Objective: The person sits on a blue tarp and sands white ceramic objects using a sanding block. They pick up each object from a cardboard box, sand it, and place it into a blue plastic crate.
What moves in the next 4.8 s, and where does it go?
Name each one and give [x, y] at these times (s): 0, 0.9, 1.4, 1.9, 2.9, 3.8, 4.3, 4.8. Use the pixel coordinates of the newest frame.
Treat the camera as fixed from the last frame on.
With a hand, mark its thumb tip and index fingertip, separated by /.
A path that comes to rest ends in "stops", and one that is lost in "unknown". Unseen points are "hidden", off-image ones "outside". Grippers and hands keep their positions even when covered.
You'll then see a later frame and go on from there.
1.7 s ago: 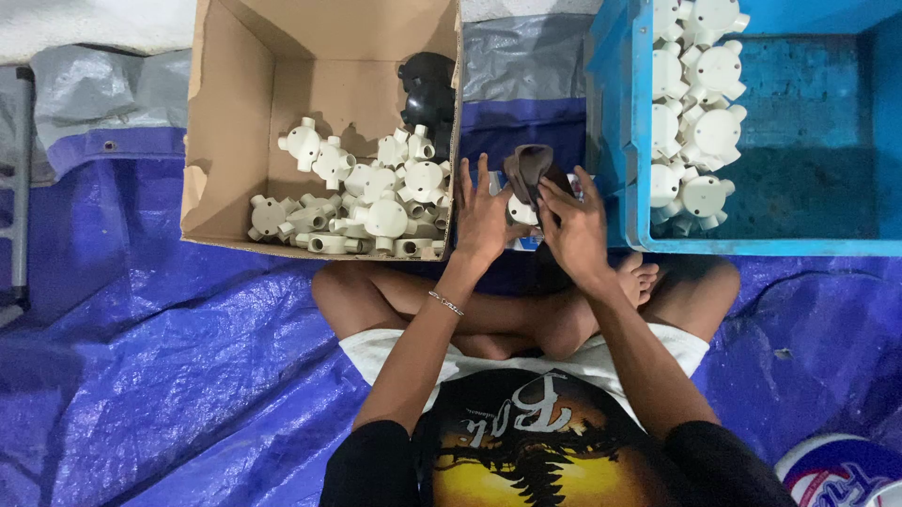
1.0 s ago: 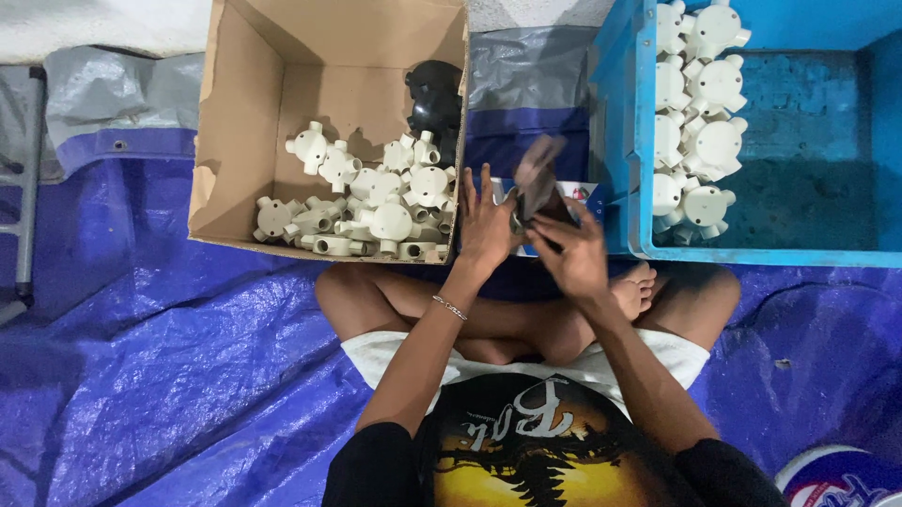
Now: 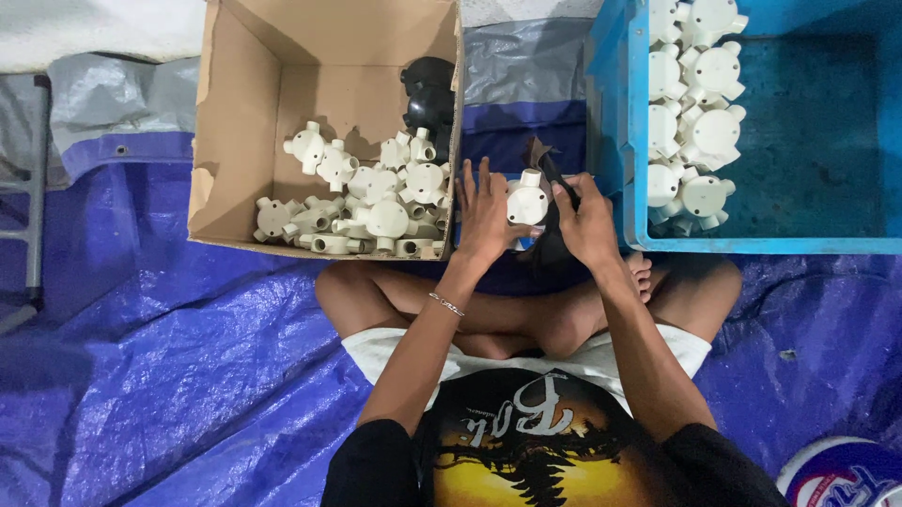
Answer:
dark sanding sheet: [551, 190] [543, 166] [562, 199] [529, 169] [569, 195] [526, 193] [541, 168] [527, 206]
white round junction fitting: [527, 203] [527, 205] [520, 194] [521, 206] [517, 194] [499, 205] [519, 209] [500, 211]
left hand: [539, 236]/[505, 190] [545, 226]/[524, 191] [531, 211]/[511, 181] [534, 211]/[522, 183] [520, 216]/[503, 189] [515, 213]/[498, 195] [533, 226]/[524, 199] [526, 221]/[507, 203]
right hand: [563, 185]/[563, 184] [555, 206]/[550, 187] [566, 227]/[563, 214] [550, 200]/[543, 189] [595, 204]/[588, 187] [542, 233]/[531, 227] [549, 185]/[543, 175] [559, 232]/[555, 226]

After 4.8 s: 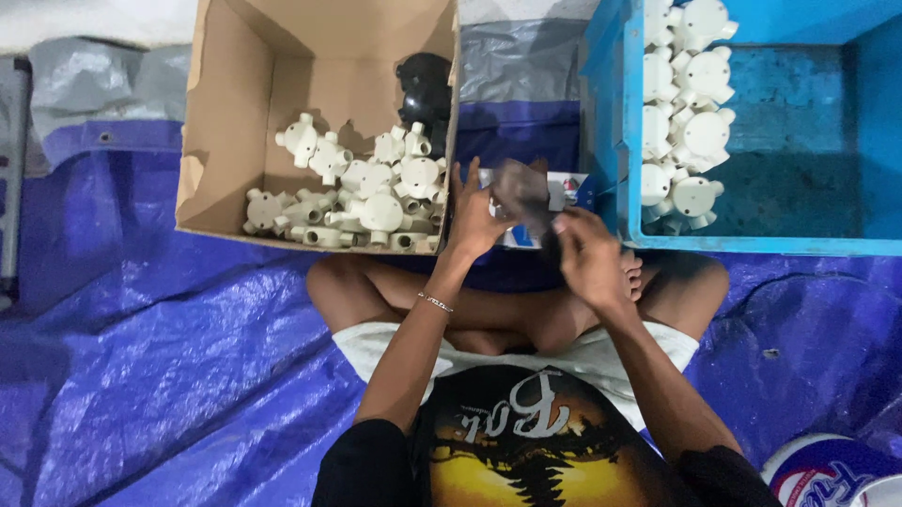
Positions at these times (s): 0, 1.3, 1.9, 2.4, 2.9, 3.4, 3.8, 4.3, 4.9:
dark sanding sheet: [526, 200] [563, 192] [509, 174] [554, 186] [539, 187] [551, 210] stops
white round junction fitting: [499, 206] [518, 195] [502, 206] [518, 218] [507, 200] [535, 179] [664, 147] [736, 168] [717, 190]
left hand: [524, 216]/[506, 198] [523, 212]/[509, 184] [515, 209]/[504, 179] [524, 240]/[501, 213] [500, 226]/[486, 182] [521, 208]/[514, 152] [640, 180]/[637, 121] [707, 195]/[721, 150] [687, 199]/[699, 178]
right hand: [558, 227]/[553, 221] [580, 191]/[580, 180] [523, 202]/[519, 197] [570, 174]/[569, 165] [528, 224]/[517, 189] [543, 220]/[539, 152] [666, 189]/[678, 117] [740, 209]/[754, 138] [725, 209]/[730, 164]

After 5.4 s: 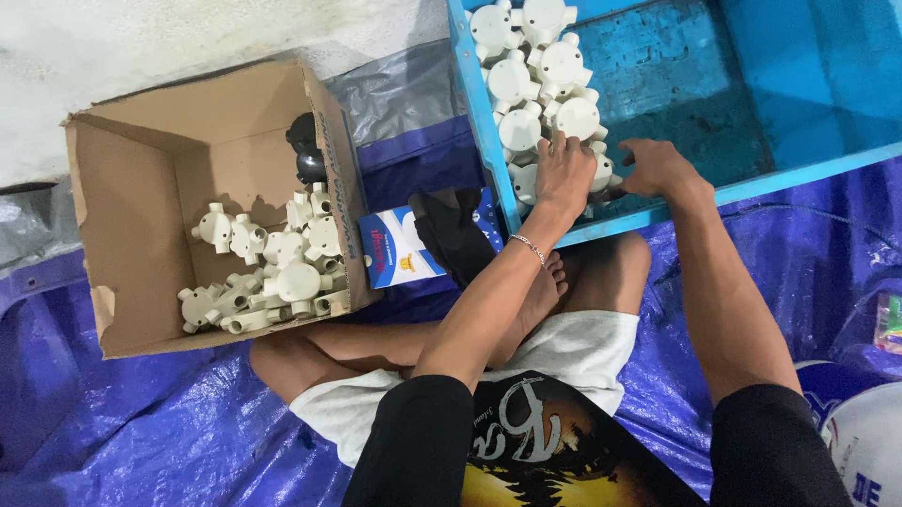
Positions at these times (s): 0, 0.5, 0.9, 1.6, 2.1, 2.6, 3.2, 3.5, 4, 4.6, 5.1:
white round junction fitting: [247, 239] [247, 239] [247, 239] [247, 239] [247, 239] [247, 239] [265, 248] [282, 238] [307, 237] [307, 254] [303, 254]
white round junction fitting: [214, 228] [214, 228] [214, 228] [214, 228] [214, 228] [221, 229] [259, 244] hidden hidden hidden hidden
left hand: [573, 178]/[580, 159] [574, 180]/[580, 155] [575, 182]/[578, 150] [439, 142]/[424, 115] [259, 196]/[251, 198] [202, 225]/[189, 220] [237, 225]/[237, 237] [257, 218]/[269, 227] [290, 245]/[305, 243] [288, 251]/[294, 237] [299, 281]/[287, 242]
right hand: [618, 179]/[617, 145] [606, 192]/[602, 129] [598, 186]/[600, 123] [434, 183]/[408, 136] [270, 221]/[259, 210] [224, 234]/[226, 203] [227, 262]/[214, 231] [253, 257]/[248, 215] [272, 273]/[287, 240] [283, 304]/[275, 256] [309, 305]/[288, 254]

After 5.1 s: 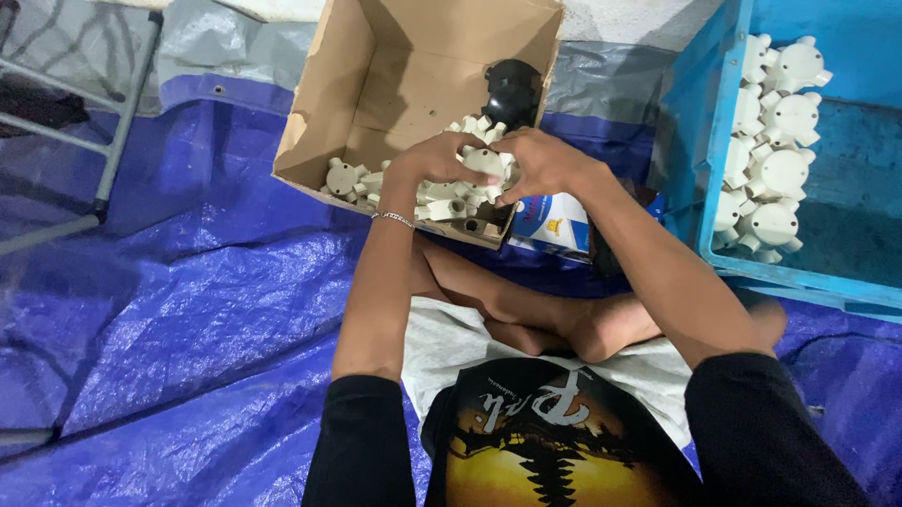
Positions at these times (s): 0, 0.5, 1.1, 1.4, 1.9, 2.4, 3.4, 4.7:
dark sanding sheet: [609, 246] [609, 246] [606, 215] [616, 210] [595, 192] [584, 190] [584, 192] [600, 193]
white round junction fitting: [486, 168] [579, 193] [575, 206] [580, 205] [565, 213] hidden hidden [572, 202]
left hand: [494, 182]/[485, 149] [556, 220]/[568, 166] [571, 234]/[558, 186] [577, 233]/[568, 185] [576, 230]/[565, 187] [569, 228]/[564, 187] [573, 223]/[569, 187] [583, 226]/[575, 185]
right hand: [492, 207]/[490, 157] [585, 226]/[582, 163] [605, 228]/[611, 210] [626, 208]/[632, 193] [571, 208]/[576, 194] [572, 225]/[575, 221] [573, 215]/[578, 210] [586, 212]/[589, 207]

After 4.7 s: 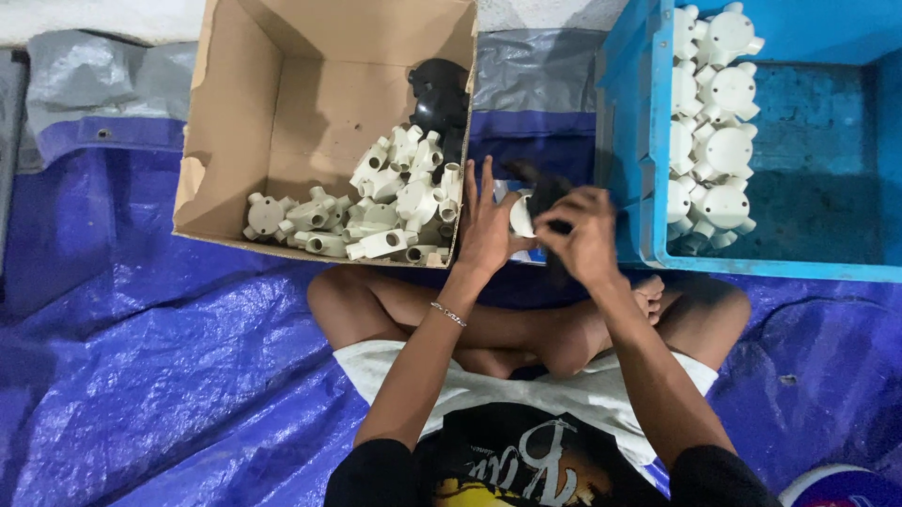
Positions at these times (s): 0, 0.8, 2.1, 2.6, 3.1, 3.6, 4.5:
dark sanding sheet: [548, 200] [550, 199] [545, 209] [543, 213] [544, 218] [548, 227] [554, 208]
right hand: [535, 227]/[537, 222] [541, 208]/[542, 205] [537, 214]/[539, 208] [538, 210]/[539, 206] [531, 230]/[532, 221] [528, 221]/[528, 218] [551, 236]/[551, 231]

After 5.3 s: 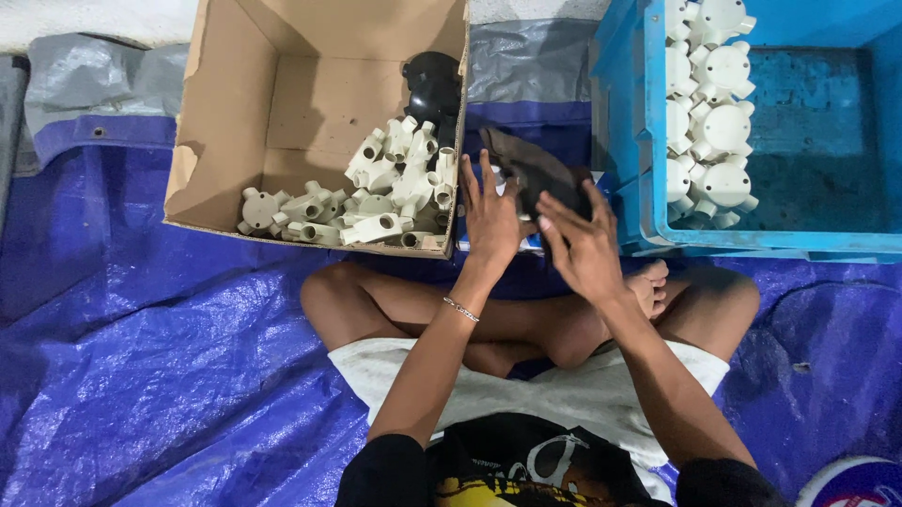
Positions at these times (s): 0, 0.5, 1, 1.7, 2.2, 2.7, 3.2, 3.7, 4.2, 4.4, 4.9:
dark sanding sheet: [538, 176] [565, 189] [545, 184] [546, 206] [546, 199] [543, 191] [550, 209] [561, 196] [571, 193] [578, 196] [584, 206]
white round junction fitting: [529, 198] [532, 198] [530, 198] [527, 199] [525, 201] [523, 203] [528, 202] [532, 204] [548, 210] [553, 203] [542, 212]
left hand: [539, 223]/[514, 180] [538, 225]/[511, 180] [522, 222]/[512, 183] [525, 223]/[513, 182] [522, 214]/[513, 183] [534, 228]/[511, 184] [526, 228]/[510, 190] [537, 228]/[510, 189] [551, 231]/[538, 184] [563, 224]/[537, 194] [522, 205]/[509, 202]
right hand: [545, 222]/[537, 208] [559, 200]/[554, 175] [537, 230]/[536, 194] [564, 200]/[584, 155] [537, 220]/[558, 174] [555, 218]/[570, 181] [553, 196]/[576, 160] [540, 222]/[560, 185] [583, 235]/[601, 198] [596, 220]/[616, 184] [579, 211]/[593, 183]

